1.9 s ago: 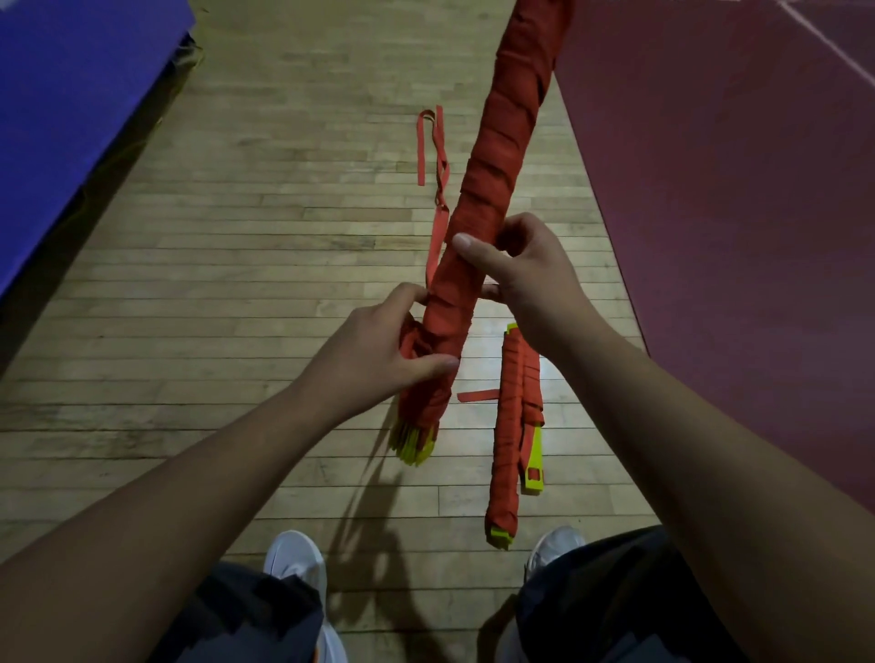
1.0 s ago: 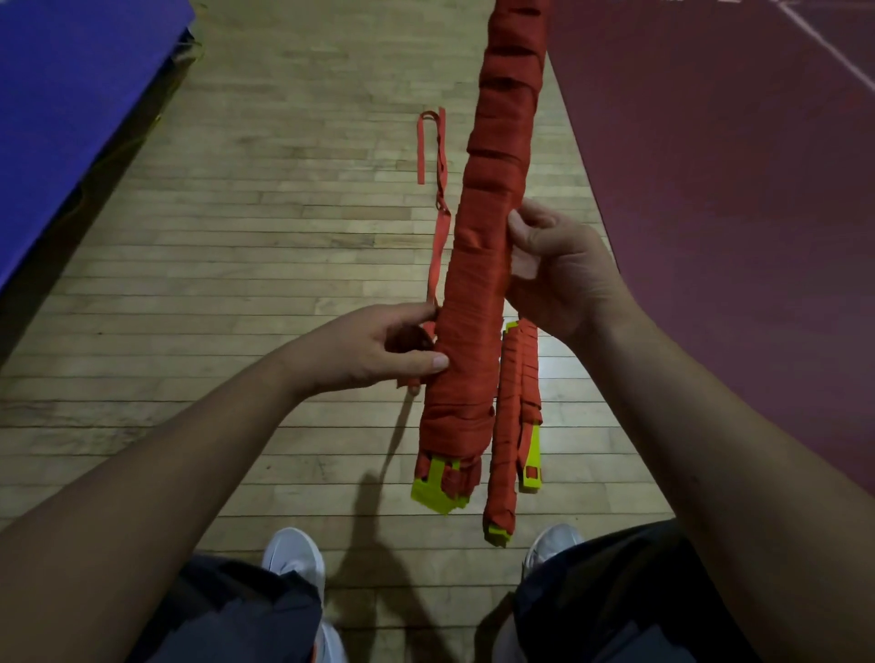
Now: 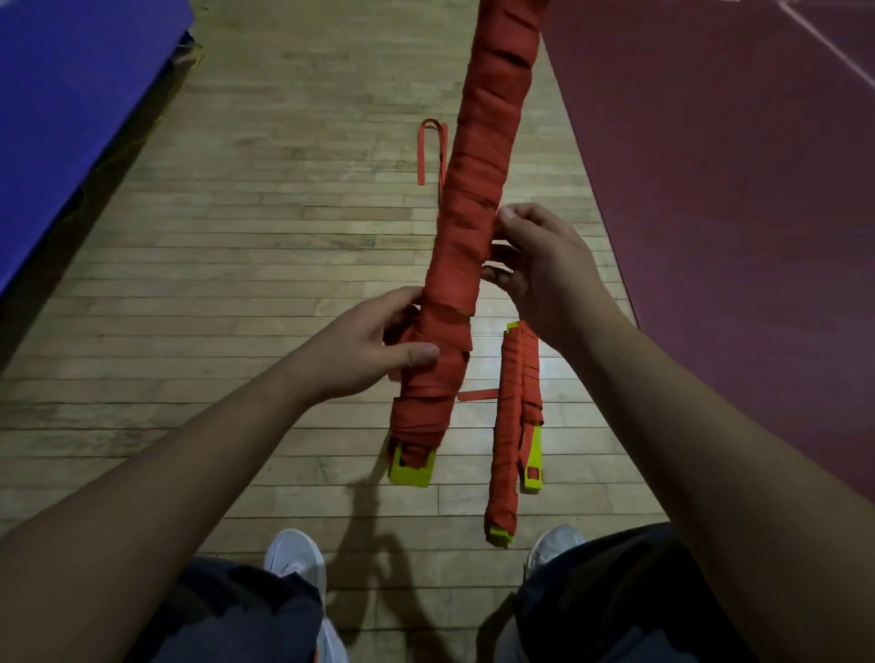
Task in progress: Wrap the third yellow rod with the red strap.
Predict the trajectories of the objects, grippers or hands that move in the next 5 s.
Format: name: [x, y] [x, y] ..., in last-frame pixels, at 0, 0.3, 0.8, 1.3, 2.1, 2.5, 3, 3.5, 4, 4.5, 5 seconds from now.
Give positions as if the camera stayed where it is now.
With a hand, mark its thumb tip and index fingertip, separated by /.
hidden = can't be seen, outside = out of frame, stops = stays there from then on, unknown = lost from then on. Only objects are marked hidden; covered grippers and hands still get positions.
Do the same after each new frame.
yellow rod bundle wrapped in red: [465, 230] [472, 251] [481, 251] [466, 254] [465, 261] [470, 252] [479, 248] [462, 263] [467, 270] [440, 278] [463, 294]
red strap: [407, 321] [435, 285] [414, 326] [407, 326] [400, 353] [400, 338] [404, 327] [396, 371] [402, 345] [406, 333] [403, 372]
left hand: [438, 353]/[445, 304] [439, 370]/[462, 337] [409, 339]/[421, 324] [457, 354]/[424, 309] [425, 353]/[430, 340] [412, 340]/[413, 339] [444, 348]/[425, 323] [448, 350]/[442, 343] [397, 360]/[383, 368] [461, 356]/[427, 324] [451, 360]/[454, 334]
right hand: [496, 215]/[491, 221] [493, 218]/[445, 225] [486, 233]/[459, 240] [443, 243]/[480, 250] [477, 230]/[460, 225] [469, 240]/[461, 241] [448, 250]/[462, 260] [478, 228]/[473, 240] [474, 231]/[460, 242] [424, 269]/[446, 269] [487, 208]/[439, 240]

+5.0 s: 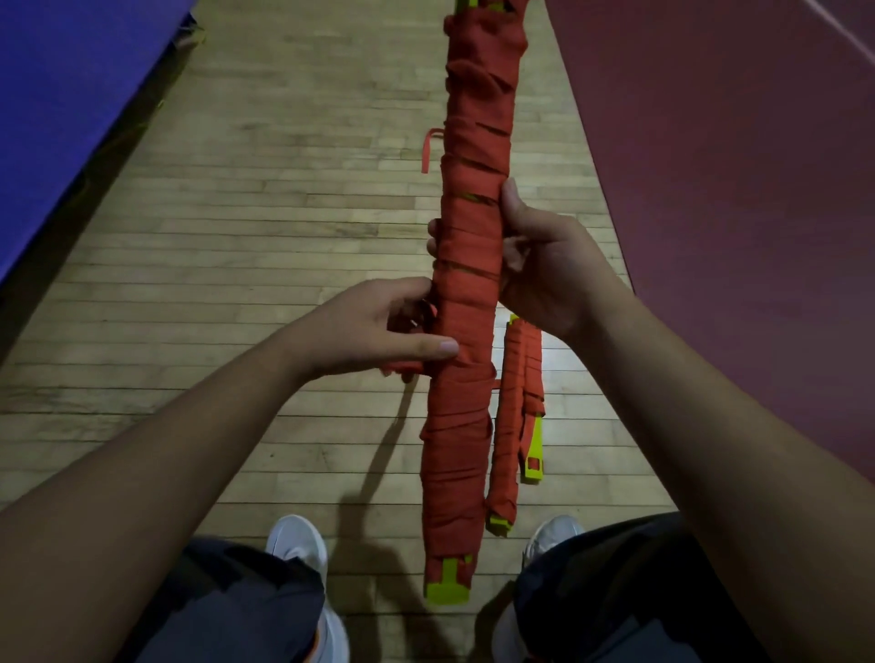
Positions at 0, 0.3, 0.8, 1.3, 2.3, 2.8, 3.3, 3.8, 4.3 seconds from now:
yellow rod bundle wrapped in red: [468, 280] [497, 269] [467, 250] [438, 261] [439, 234] [400, 251] [421, 257] [423, 233] [392, 258]
red strap: [406, 358] [412, 340] [417, 311] [387, 343] [359, 329] [372, 362] [389, 344] [344, 338] [369, 350]
left hand: [454, 347]/[458, 322] [397, 348]/[398, 357] [458, 323]/[442, 305] [441, 287]/[434, 286] [370, 261]/[380, 263] [395, 239]/[371, 272] [390, 242]/[397, 248] [363, 252]/[365, 258] [375, 229]/[369, 260]
right hand: [493, 193]/[444, 225] [510, 196]/[472, 217] [450, 232]/[457, 244] [464, 218]/[467, 242] [455, 268]/[451, 280] [391, 320]/[445, 281] [437, 258]/[389, 293] [447, 264]/[431, 275] [407, 282]/[436, 291]

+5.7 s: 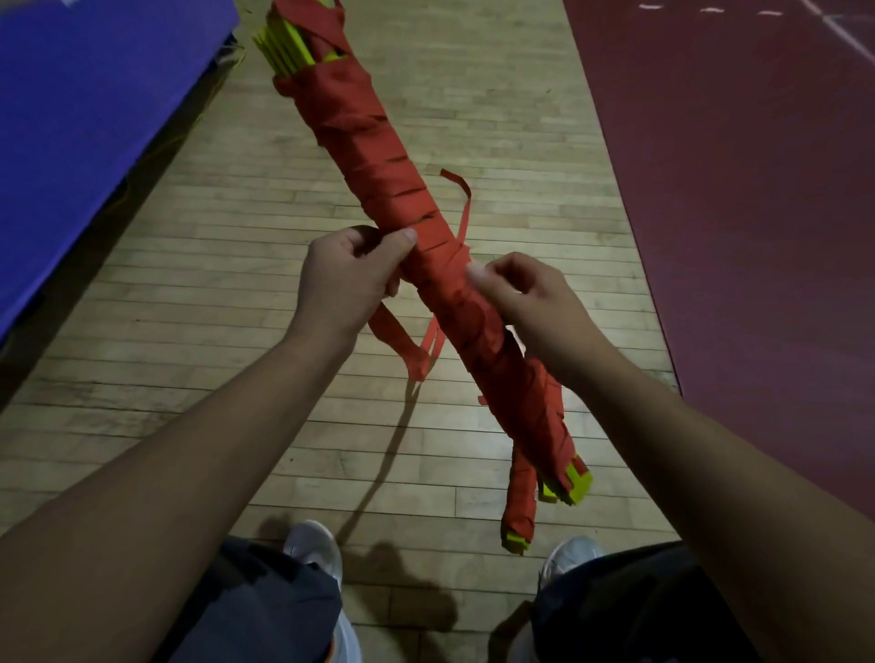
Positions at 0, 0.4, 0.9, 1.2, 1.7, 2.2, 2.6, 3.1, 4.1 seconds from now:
yellow rod bundle wrapped in red: [437, 267] [457, 280] [451, 273] [441, 257] [452, 267] [448, 279] [444, 250] [457, 250] [455, 255]
red strap: [407, 349] [425, 348] [423, 344] [421, 342] [430, 338] [410, 345] [412, 344] [422, 331] [411, 332]
left hand: [409, 231]/[404, 261] [418, 232]/[431, 244] [445, 242]/[424, 246] [434, 232]/[421, 238] [425, 248]/[434, 245] [430, 222]/[417, 239] [429, 224]/[425, 232] [432, 235]/[438, 238] [438, 239]/[436, 240]
right hand: [463, 273]/[478, 294] [468, 271]/[442, 316] [449, 307]/[479, 303] [448, 305]/[476, 292] [481, 278]/[444, 317] [453, 288]/[469, 305] [474, 264]/[478, 293] [482, 272]/[451, 291] [479, 260]/[456, 289]

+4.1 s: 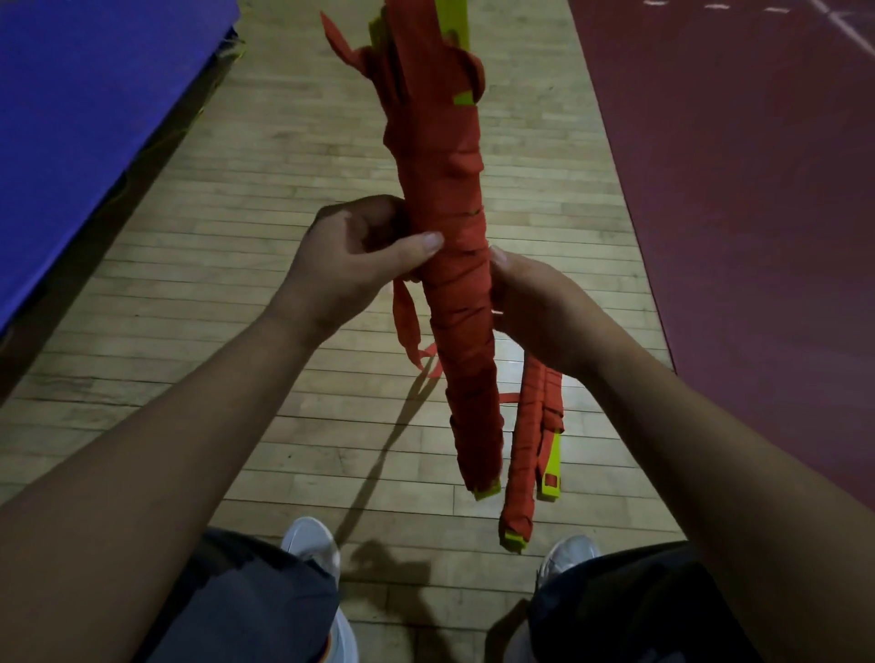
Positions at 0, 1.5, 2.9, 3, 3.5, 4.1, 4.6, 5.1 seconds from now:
yellow rod bundle wrapped in red: [454, 253] [451, 274] [438, 238] [445, 245] [463, 251] [463, 266] [449, 249] [469, 261]
red strap: [409, 331] [393, 334] [399, 325] [404, 325] [393, 330] [403, 352] [400, 338] [381, 321]
left hand: [437, 237]/[435, 238] [424, 212]/[414, 232] [422, 204]/[417, 218] [426, 202]/[422, 219] [410, 219]/[414, 225] [461, 240]/[430, 262] [422, 214]/[418, 225] [406, 240]/[414, 234]
right hand: [478, 258]/[455, 287] [482, 252]/[447, 284] [497, 237]/[470, 260] [487, 254]/[448, 280] [479, 260]/[461, 280] [451, 285]/[485, 270] [465, 274]/[451, 303] [482, 271]/[452, 293]

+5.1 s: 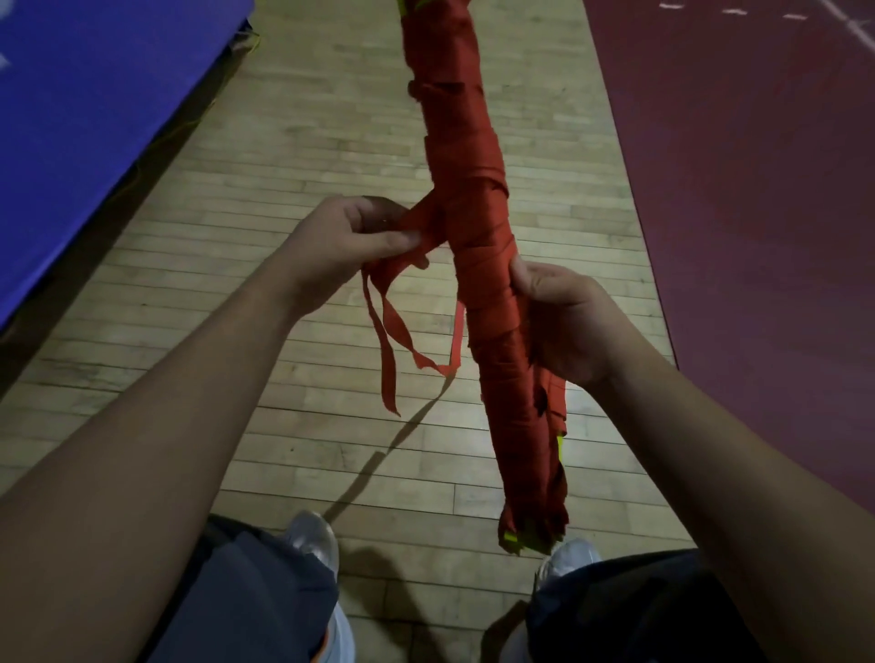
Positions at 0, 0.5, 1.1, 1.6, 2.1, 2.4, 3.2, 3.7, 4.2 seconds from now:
yellow rod bundle wrapped in red: [484, 260] [482, 254] [480, 276] [498, 253] [473, 269] [461, 251] [492, 230] [464, 249] [480, 242]
red strap: [392, 317] [415, 344] [428, 340] [398, 323] [425, 358] [435, 342] [403, 317] [435, 359] [445, 334]
left hand: [420, 237]/[429, 232] [466, 255]/[455, 254] [447, 214]/[451, 225] [418, 242]/[422, 242] [469, 247]/[451, 264] [441, 223]/[438, 238] [444, 239]/[446, 242] [455, 242]/[449, 264] [444, 223]/[458, 230]
right hand: [497, 271]/[466, 292] [471, 290]/[495, 282] [505, 267]/[469, 298] [514, 249]/[481, 275] [465, 296]/[503, 277] [509, 262]/[503, 275] [506, 266]/[494, 265] [469, 293]/[501, 278] [521, 273]/[472, 284]

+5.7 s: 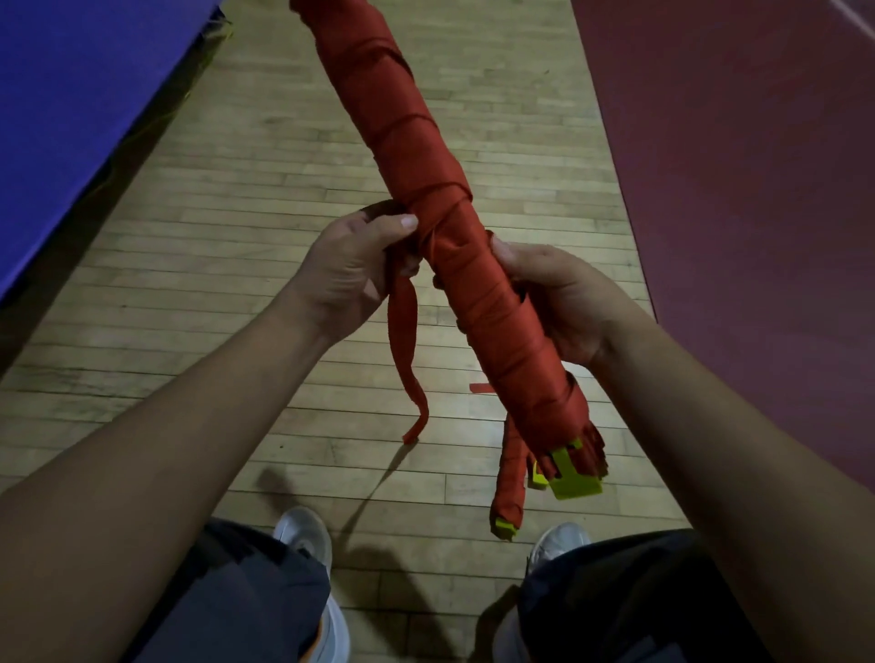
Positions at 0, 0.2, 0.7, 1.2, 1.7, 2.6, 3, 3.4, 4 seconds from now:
yellow rod bundle wrapped in red: [448, 230] [461, 216] [426, 222] [477, 287] [512, 255] [477, 274] [508, 273] [504, 260] [492, 273]
red strap: [403, 328] [387, 323] [385, 356] [417, 359] [404, 381] [418, 333] [386, 358] [439, 317] [424, 363]
left hand: [415, 224]/[423, 227] [410, 236]/[424, 234] [438, 231]/[426, 233] [461, 293]/[475, 289] [459, 324]/[464, 328] [461, 299]/[475, 288] [449, 315]/[453, 315] [499, 346]/[467, 305] [464, 311]/[484, 293]
right hand: [486, 250]/[444, 269] [487, 253]/[467, 245] [432, 284]/[464, 250] [501, 217]/[467, 221] [516, 226]/[495, 219] [515, 225]/[485, 220] [507, 217]/[485, 234] [486, 243]/[494, 248] [507, 216]/[490, 204]

